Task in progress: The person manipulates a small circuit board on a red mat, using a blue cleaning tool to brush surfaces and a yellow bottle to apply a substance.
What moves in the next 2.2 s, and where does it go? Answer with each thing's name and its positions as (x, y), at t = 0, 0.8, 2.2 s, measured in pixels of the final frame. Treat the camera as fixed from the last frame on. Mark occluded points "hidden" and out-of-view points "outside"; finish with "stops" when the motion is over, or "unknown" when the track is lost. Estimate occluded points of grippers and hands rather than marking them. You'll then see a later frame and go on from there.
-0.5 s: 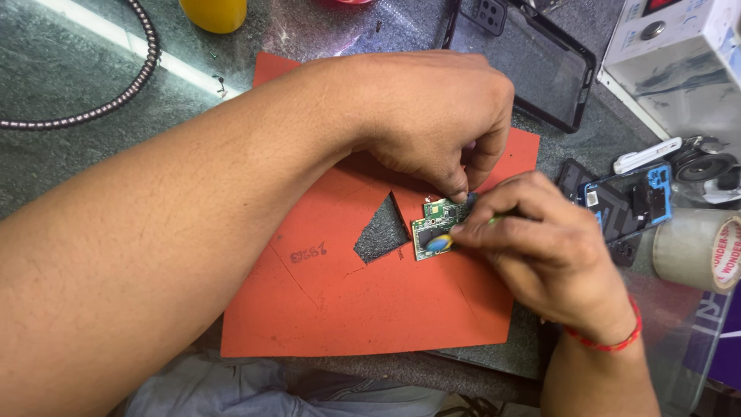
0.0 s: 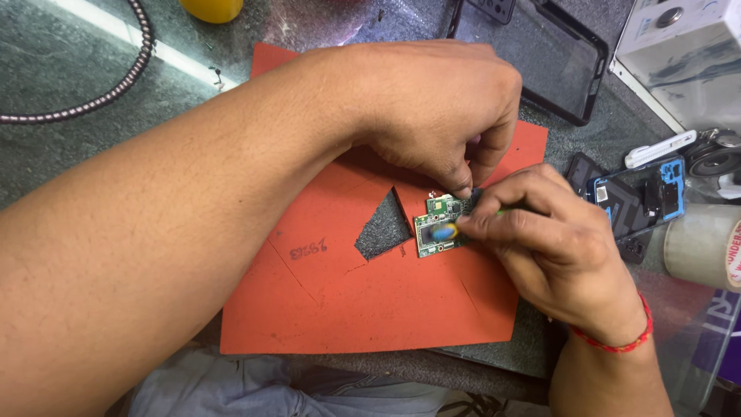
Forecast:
small brush with blue and yellow head and green handle: (459, 227) (433, 239) (450, 234)

